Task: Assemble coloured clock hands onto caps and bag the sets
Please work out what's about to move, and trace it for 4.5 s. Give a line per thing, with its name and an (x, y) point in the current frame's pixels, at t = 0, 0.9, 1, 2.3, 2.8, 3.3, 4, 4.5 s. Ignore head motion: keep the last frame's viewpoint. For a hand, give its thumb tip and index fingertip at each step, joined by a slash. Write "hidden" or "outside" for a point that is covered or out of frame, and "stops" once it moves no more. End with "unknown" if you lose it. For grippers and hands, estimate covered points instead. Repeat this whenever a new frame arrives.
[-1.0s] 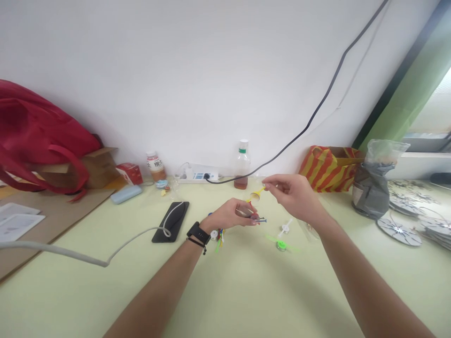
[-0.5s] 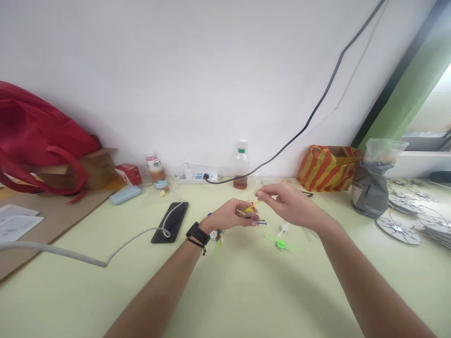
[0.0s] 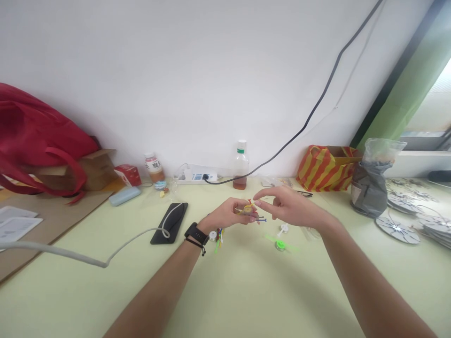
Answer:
small clear plastic bag of clock parts: (251, 213) (242, 199) (243, 200) (247, 213) (247, 210) (256, 215) (239, 197) (244, 214)
yellow cap with clock hands: (248, 207) (238, 199) (239, 200) (244, 208) (243, 206) (249, 211) (231, 200) (238, 213)
white cap with clock hands: (284, 228) (290, 229) (291, 230) (261, 197) (253, 207) hidden hidden hidden
green cap with clock hands: (280, 245) (280, 245) (280, 245) (280, 245) (280, 245) (280, 245) (283, 245) (266, 203)
left hand: (257, 222)/(259, 215) (249, 211)/(247, 206) (249, 212)/(248, 206) (255, 223)/(257, 214) (254, 219)/(255, 213) (258, 227)/(260, 213) (249, 207)/(246, 202) (250, 226)/(246, 220)
right hand: (258, 202)/(255, 207) (285, 229)/(278, 228) (285, 228)/(277, 226) (265, 187)/(268, 187) (265, 189)/(263, 195) (263, 197)/(262, 202) (280, 246)/(273, 241) (272, 192)/(272, 192)

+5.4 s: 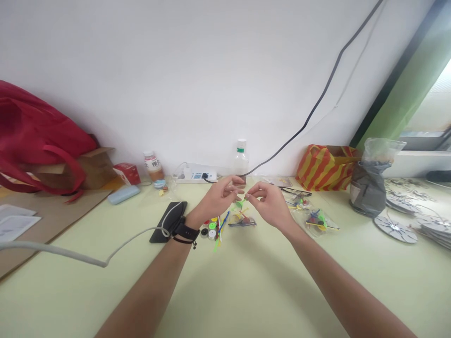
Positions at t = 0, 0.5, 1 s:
left hand: (242, 193)/(246, 187) (236, 192)/(244, 199) (237, 207)/(245, 204)
right hand: (248, 196)/(249, 197) (252, 201)/(245, 200) (252, 203)/(241, 210)

